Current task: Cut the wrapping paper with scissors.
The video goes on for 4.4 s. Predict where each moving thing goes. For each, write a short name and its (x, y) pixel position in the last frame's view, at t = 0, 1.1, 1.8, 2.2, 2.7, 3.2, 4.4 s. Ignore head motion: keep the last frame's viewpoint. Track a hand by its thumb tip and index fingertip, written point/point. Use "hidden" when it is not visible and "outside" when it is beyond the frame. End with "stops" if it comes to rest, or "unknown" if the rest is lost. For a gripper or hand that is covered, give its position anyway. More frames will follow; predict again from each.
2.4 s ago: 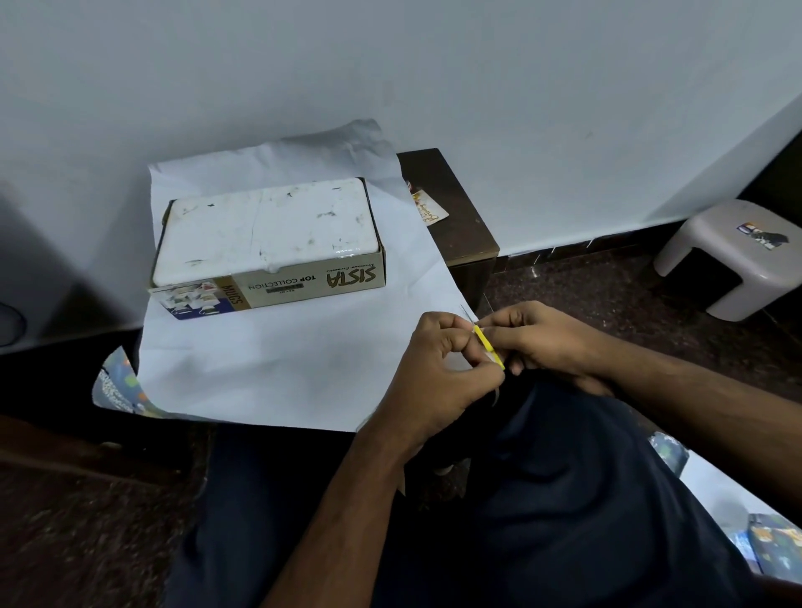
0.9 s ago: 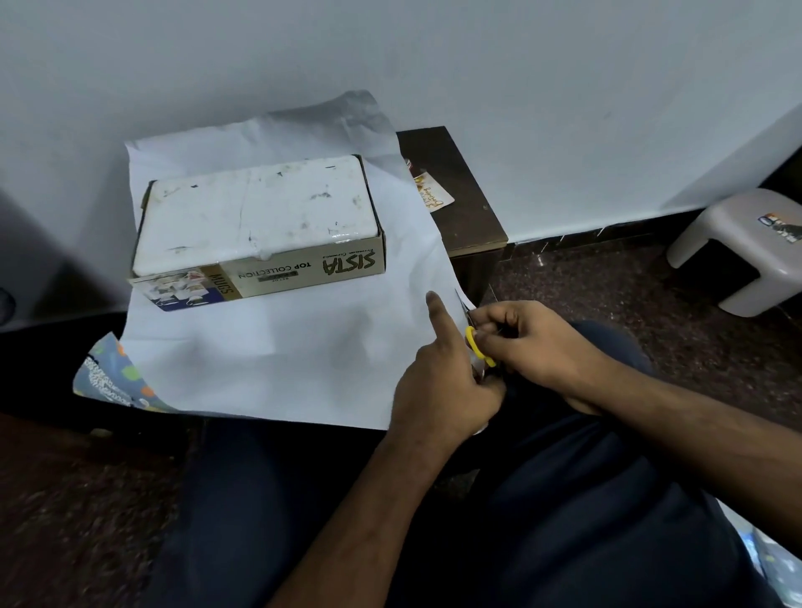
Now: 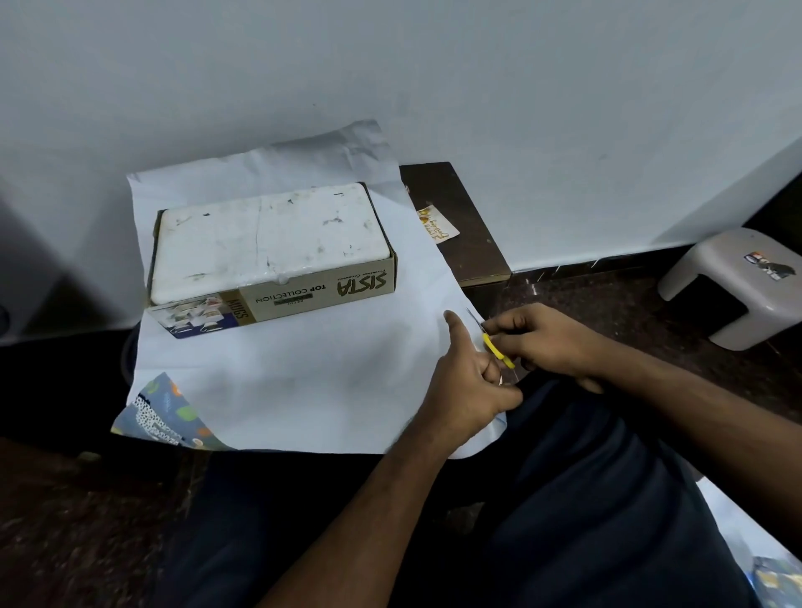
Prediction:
yellow-handled scissors: (490, 342) (487, 329) (483, 330) (478, 324) (475, 322) (466, 314) (471, 327)
left hand: (513, 391)/(447, 305) (510, 389)/(449, 304) (509, 382)/(445, 301) (504, 388)/(448, 306) (512, 389)/(449, 311) (508, 381)/(457, 304) (503, 406)/(490, 381)
right hand: (494, 344)/(484, 352) (484, 325)/(469, 329) (485, 330)/(464, 322) (481, 326)/(460, 317) (474, 319)/(458, 316) (470, 313)/(456, 308) (466, 325)/(455, 321)

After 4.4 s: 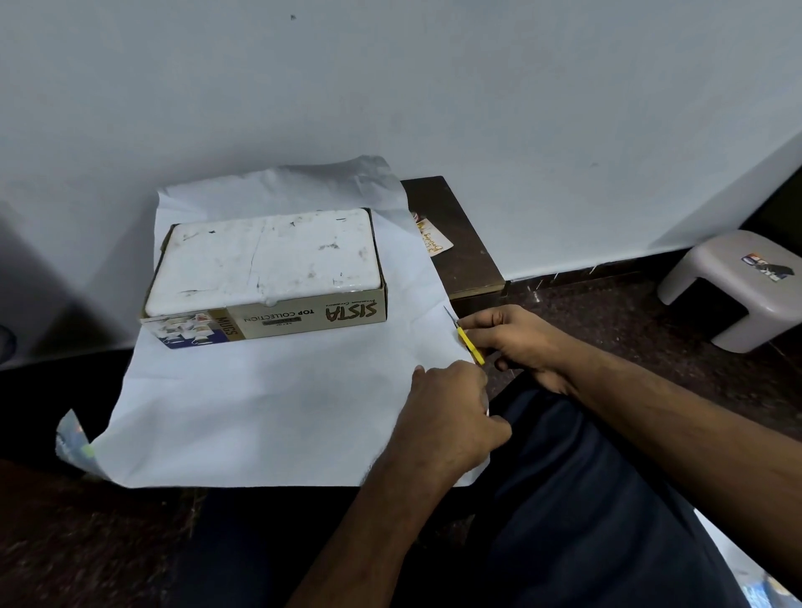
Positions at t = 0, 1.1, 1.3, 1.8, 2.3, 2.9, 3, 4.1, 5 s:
yellow-handled scissors: (465, 338) (456, 328) (458, 339) (456, 336) (454, 336) (456, 335) (455, 333) (452, 328) (448, 313)
left hand: (497, 416)/(484, 391) (484, 345)/(444, 356) (478, 371)/(447, 367) (481, 367)/(457, 373) (479, 361)/(452, 367) (473, 367)/(455, 382) (473, 366)/(453, 379) (466, 376)/(448, 383) (469, 381)/(454, 384)
right hand: (460, 336)/(449, 332) (455, 331)/(443, 334) (452, 337)/(446, 340) (452, 333)/(444, 335) (458, 339)/(443, 337) (453, 334)/(443, 333) (453, 333)/(441, 331) (454, 323)/(442, 327) (443, 304)/(462, 292)

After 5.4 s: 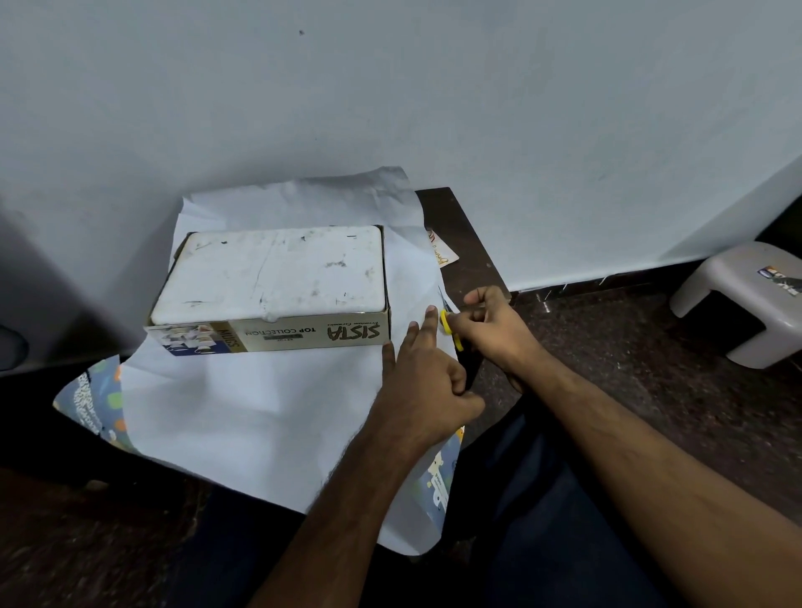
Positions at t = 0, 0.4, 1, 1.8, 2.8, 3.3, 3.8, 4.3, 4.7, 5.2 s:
sheet of wrapping paper: (288, 369) (284, 367) (283, 371) (286, 374) (285, 377) (281, 379) (277, 386) (284, 382) (291, 386) (292, 387)
left hand: (469, 397)/(453, 403) (470, 398)/(452, 403) (471, 401)/(457, 407) (470, 409)/(455, 413) (462, 427)/(447, 427) (454, 437)/(442, 437) (474, 352)/(441, 357) (454, 356)/(416, 299) (450, 369)/(414, 303) (443, 372)/(412, 304)
right hand: (444, 316)/(464, 303) (444, 314)/(470, 295) (448, 318)/(470, 297) (444, 307)/(466, 291) (444, 309)/(464, 290) (446, 316)/(463, 294) (444, 315)/(459, 293) (446, 314)/(460, 283) stops

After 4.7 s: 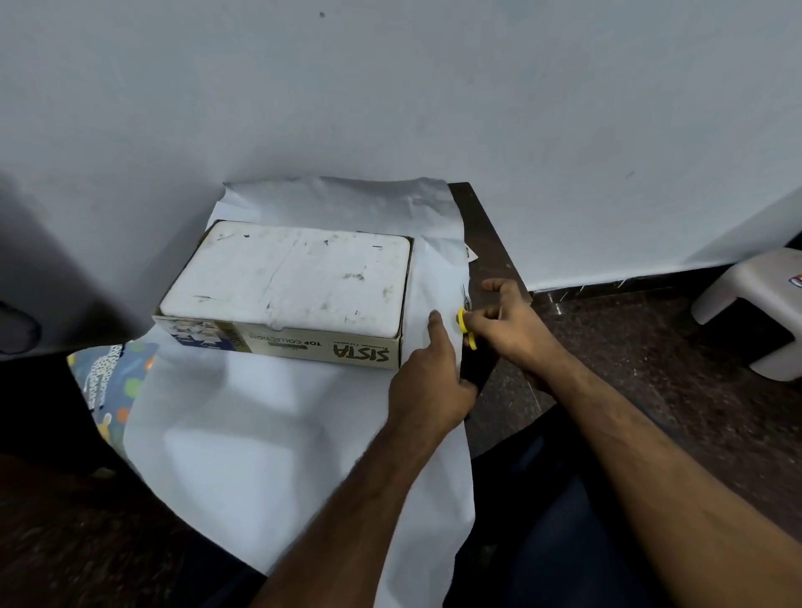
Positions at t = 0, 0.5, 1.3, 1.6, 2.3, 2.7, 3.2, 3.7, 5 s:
left hand: (466, 375)/(430, 304) (459, 378)/(429, 305) (459, 385)/(433, 307) (456, 385)/(432, 306) (450, 386)/(425, 314) (444, 381)/(433, 320) (449, 377)/(441, 325) (446, 371)/(445, 355) (458, 378)/(450, 315)
right hand: (461, 314)/(483, 285) (463, 316)/(483, 286) (460, 306)/(485, 280) (465, 310)/(488, 283) (462, 310)/(487, 286) (462, 309)/(471, 294) (456, 315)/(469, 282) (444, 316)/(469, 266) (462, 310)/(463, 304)

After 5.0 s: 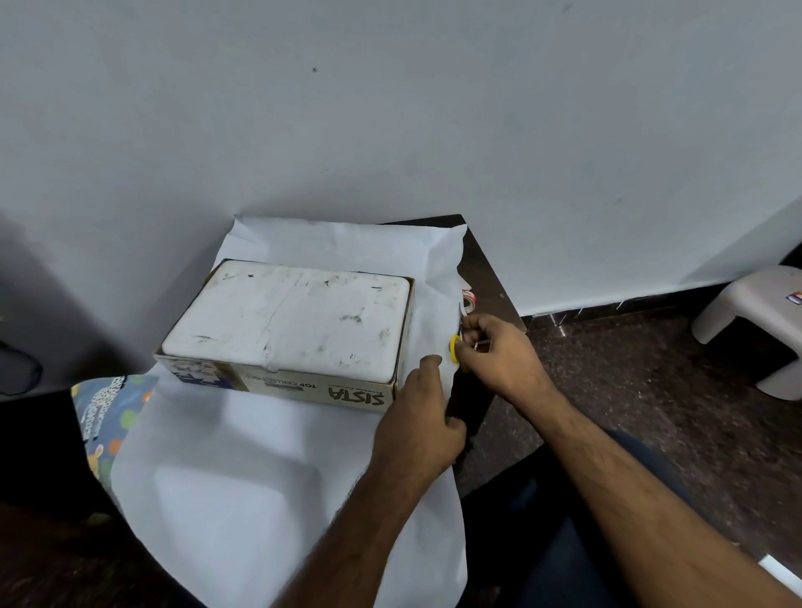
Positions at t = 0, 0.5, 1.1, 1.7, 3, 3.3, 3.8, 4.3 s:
yellow-handled scissors: (459, 342) (457, 366) (483, 309) hidden hidden hidden (482, 312) (482, 312)
sheet of wrapping paper: (291, 419) (289, 418) (280, 417) (270, 418) (257, 410) (260, 411) (260, 414) (267, 417)
white SISTA cardboard box: (288, 331) (288, 331) (288, 331) (288, 331) (288, 331) (288, 331) (276, 325) (273, 324)
small red and white tape roll: (467, 301) (467, 301) (467, 301) (467, 301) (467, 301) (454, 339) hidden hidden
left hand: (453, 414)/(443, 350) (444, 398)/(431, 347) (436, 388)/(427, 344) (431, 390)/(423, 347) (418, 376)/(413, 337) (418, 376)/(414, 337) (418, 385)/(410, 352) (424, 388)/(415, 355)
right hand: (455, 344)/(456, 337) (451, 361)/(453, 332) (484, 312)/(488, 310) (457, 291)/(453, 272) (453, 283)/(446, 288) (440, 288)/(441, 299) (428, 321)/(427, 308) (461, 298)/(455, 293)

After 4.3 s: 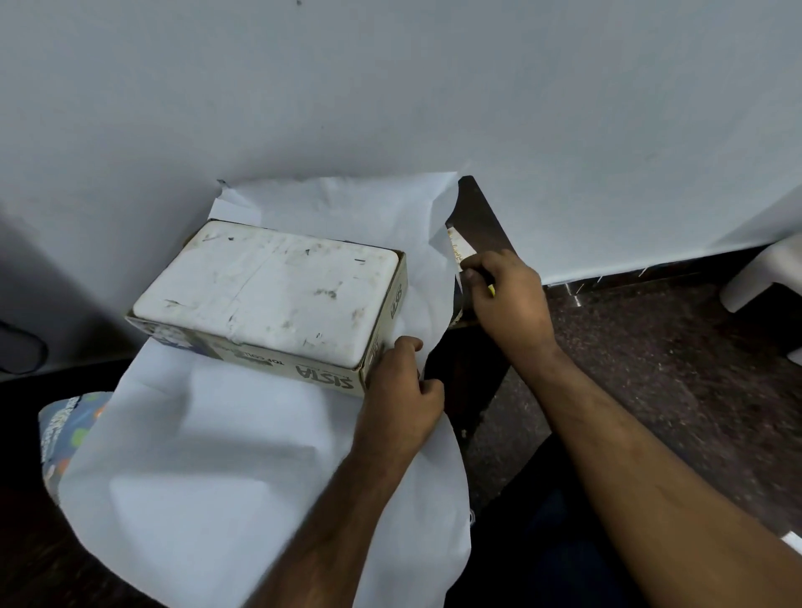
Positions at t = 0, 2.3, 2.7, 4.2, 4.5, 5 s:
yellow-handled scissors: (489, 286) (489, 286) (489, 286) (492, 285) (483, 285) (477, 309)
sheet of wrapping paper: (267, 399) (288, 401) (288, 401) (288, 401) (288, 398) (295, 395)
small red and white tape roll: hidden hidden (546, 352) (466, 228) stops
left hand: (431, 372)/(421, 336) (465, 399)/(501, 413) (495, 323)/(530, 342) (425, 266)/(454, 281) (441, 263)/(450, 284) (409, 253)/(442, 277)

